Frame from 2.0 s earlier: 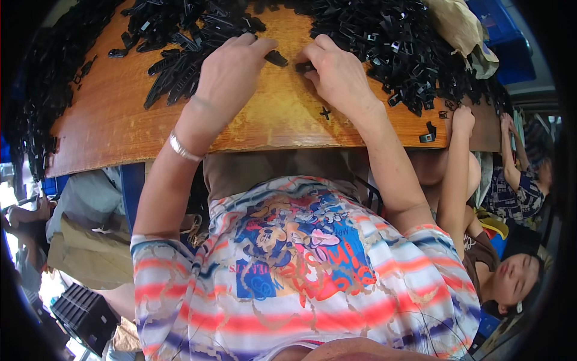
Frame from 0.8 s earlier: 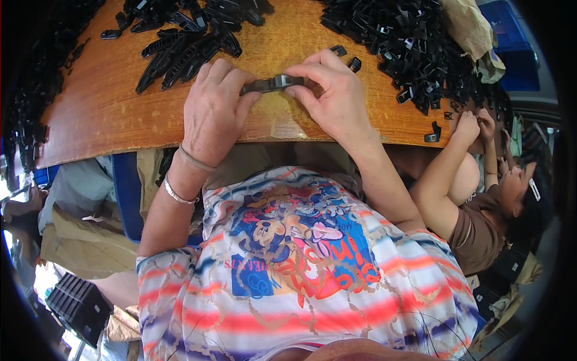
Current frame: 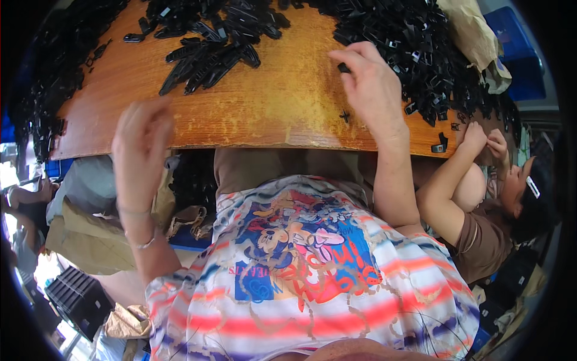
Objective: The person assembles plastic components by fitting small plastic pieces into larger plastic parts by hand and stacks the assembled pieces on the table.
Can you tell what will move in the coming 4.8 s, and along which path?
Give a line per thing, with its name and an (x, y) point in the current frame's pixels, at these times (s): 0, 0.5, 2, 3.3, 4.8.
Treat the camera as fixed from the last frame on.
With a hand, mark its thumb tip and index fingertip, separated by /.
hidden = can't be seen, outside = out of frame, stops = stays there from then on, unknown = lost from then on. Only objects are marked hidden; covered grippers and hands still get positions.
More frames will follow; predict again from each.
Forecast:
small black plastic clip: (344, 68) (331, 69) (266, 84) hidden hidden
long black plastic part: hidden hidden hidden (198, 75) (233, 109)
small black plastic clip: (364, 76) (364, 76) (364, 76) (283, 93) (250, 101)
left hand: (169, 127)/(173, 107) (254, 55)/(259, 47) (241, 98)/(236, 89) (193, 84)/(192, 67) (223, 119)/(218, 109)
right hand: (344, 74)/(334, 56) (334, 74)/(332, 61) (264, 97)/(257, 85) (287, 99)/(283, 91) (253, 112)/(248, 98)

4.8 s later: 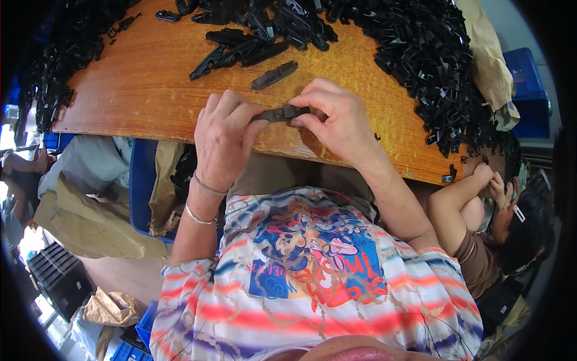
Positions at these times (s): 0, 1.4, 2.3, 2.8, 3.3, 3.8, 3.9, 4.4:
left hand: (260, 123)/(257, 111) (229, 196)/(229, 199) (221, 192)/(224, 196) (221, 193)/(224, 197) (218, 194)/(220, 199) (218, 195)/(220, 199) (218, 194)/(220, 198) (222, 192)/(224, 196)
right hand: (292, 121)/(290, 107) (289, 128)/(284, 118) (291, 128)/(284, 118) (289, 132)/(284, 120) (282, 134)/(280, 124) (328, 344)/(294, 352) (335, 341)/(295, 352) (352, 313)/(332, 316)

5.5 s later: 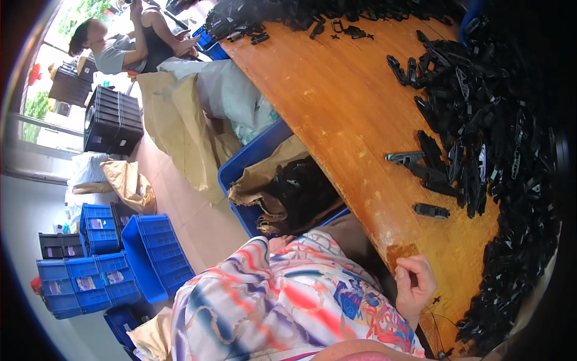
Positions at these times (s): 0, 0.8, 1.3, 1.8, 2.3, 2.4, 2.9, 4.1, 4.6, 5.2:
long black plastic part: (431, 211) (431, 211) (435, 211) (431, 223) (430, 224) (429, 222) (430, 223) hidden hidden hidden
small black plastic clip: hidden hidden (487, 258) (466, 265) (448, 257) (449, 252) (443, 238) hidden hidden hidden
long black plastic part: hidden hidden hidden (447, 193) (447, 193) (447, 193) (447, 193) (445, 191) (431, 208) (416, 214)
small black plastic clip: hidden hidden hidden hidden hidden hidden hidden (474, 253) (439, 245) (432, 230)
left hand: (290, 253)/(294, 243) (292, 231)/(301, 225) (418, 206)/(435, 201) (418, 217)/(428, 214) (418, 219)/(429, 215) (418, 218)/(428, 213) (420, 219)/(425, 211) (426, 190)/(436, 180) (419, 210)/(419, 206) (409, 213)/(415, 206)
right hand: (398, 270)/(399, 265) (418, 271)/(420, 265) (481, 260)/(491, 254) (455, 258)/(466, 253) (446, 250)/(463, 242) (442, 252)/(460, 249) (436, 245)/(447, 240) (472, 247)/(479, 245) (434, 249)/(443, 240) (427, 239)/(436, 232)

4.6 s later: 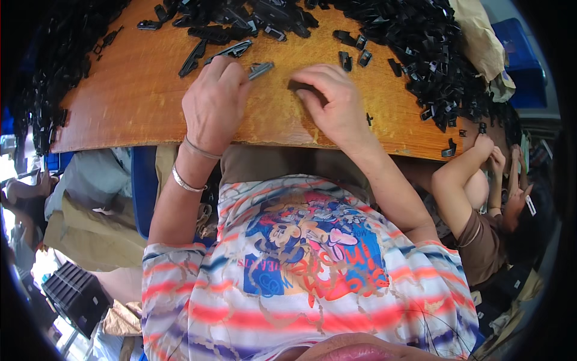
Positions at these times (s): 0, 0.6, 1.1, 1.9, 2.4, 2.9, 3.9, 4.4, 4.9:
long black plastic part: (257, 71) (251, 89) (253, 87) (242, 87) hidden hidden hidden hidden hidden
small black plastic clip: (300, 85) (276, 83) (276, 80) (257, 82) hidden hidden hidden hidden hidden
long black plastic part: (230, 51) (230, 51) (230, 51) (230, 51) (230, 51) (273, 78) (254, 79) hidden hidden
small black plastic clip: (345, 60) (345, 60) (345, 60) (345, 60) (345, 59) (323, 75) (269, 78) hidden hidden
small black plastic clip: hidden hidden hidden hidden hidden hidden hidden (344, 38) (333, 42)
left hand: (247, 84)/(240, 81) (240, 96)/(236, 85) (241, 96)/(237, 85) (239, 94)/(234, 86) (205, 84)/(203, 66) (263, 84)/(269, 69) (248, 89)/(245, 80) (188, 69)/(192, 48) (212, 39)/(214, 21)
right hand: (300, 93)/(296, 77) (281, 93)/(283, 80) (283, 89)/(282, 77) (258, 90)/(261, 83) (338, 67)/(341, 50) (330, 79)/(327, 69) (268, 88)/(266, 76) (343, 43)/(345, 31) (330, 49)/(334, 36)

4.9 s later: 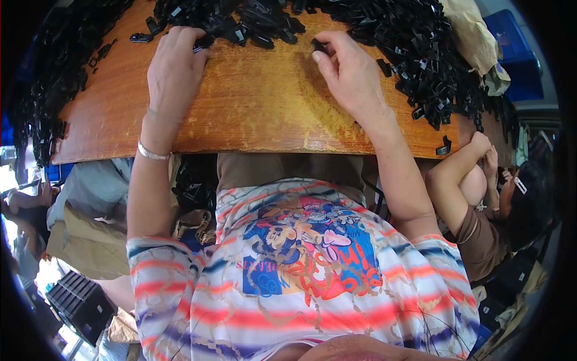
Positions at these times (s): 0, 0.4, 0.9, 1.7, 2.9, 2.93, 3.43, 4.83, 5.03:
long black plastic part: (202, 42) (253, 84) (259, 95) hidden hidden hidden hidden hidden hidden
small black plastic clip: (320, 47) (293, 73) (282, 89) hidden hidden hidden hidden hidden hidden
long black plastic part: (185, 75) (186, 78) (186, 78) (186, 78) (249, 109) (248, 109) (246, 102) hidden hidden
small black plastic clip: hidden (328, 43) (328, 43) (330, 41) (278, 101) (276, 101) (269, 90) hidden hidden
long black plastic part: hidden hidden (213, 70) (213, 70) (213, 70) (213, 70) (213, 70) (251, 80) (260, 87)
small black plastic clip: (353, 62) (353, 62) (353, 62) (353, 62) (353, 62) (353, 62) (353, 62) (325, 81) (325, 84)
left hand: (202, 50)/(202, 33) (251, 87)/(245, 69) (248, 102)/(244, 92) (162, 125)/(165, 100) (241, 117)/(237, 101) (239, 118)/(235, 103) (242, 111)/(234, 105) (240, 90)/(246, 74) (249, 94)/(252, 79)
right hand: (317, 54)/(321, 40) (293, 86)/(296, 72) (286, 95)/(283, 82) (325, 49)/(324, 35) (282, 111)/(279, 95) (281, 111)/(277, 96) (275, 95)/(267, 83) (332, 86)/(326, 75) (327, 91)/(324, 79)

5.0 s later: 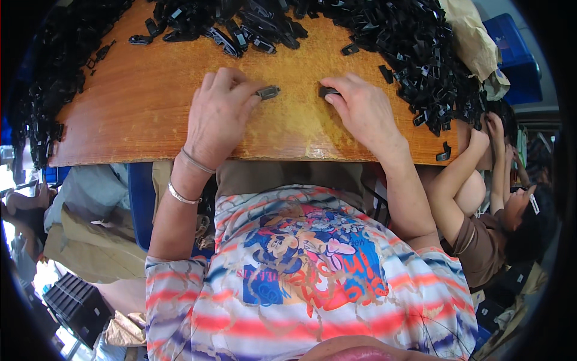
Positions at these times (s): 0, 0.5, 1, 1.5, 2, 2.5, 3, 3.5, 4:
long black plastic part: (263, 93) (250, 98) (249, 92) (251, 93) (255, 96) hidden hidden hidden hidden
small black plastic clip: (328, 91) (276, 88) (270, 84) (273, 86) (272, 92) hidden hidden hidden hidden
long black plastic part: hidden hidden hidden hidden hidden hidden (228, 41) (234, 61) (251, 81)
small black plastic clip: (350, 50) (350, 50) (350, 50) (350, 50) (350, 50) (350, 59) (349, 69) (313, 99) (324, 105)
left hand: (252, 100)/(255, 85) (240, 108)/(236, 97) (242, 102)/(236, 95) (244, 102)/(238, 94) (248, 103)/(243, 94) (153, 170)/(153, 151) (227, 53)/(231, 36) (228, 61)/(233, 46) (244, 80)/(250, 72)
right hand: (331, 98)/(328, 86) (278, 98)/(277, 84) (273, 91)/(268, 81) (277, 91)/(275, 79) (271, 98)/(266, 87) (321, 73)/(322, 59) (336, 71)/(350, 61) (316, 100)/(315, 93) (326, 113)/(324, 98)

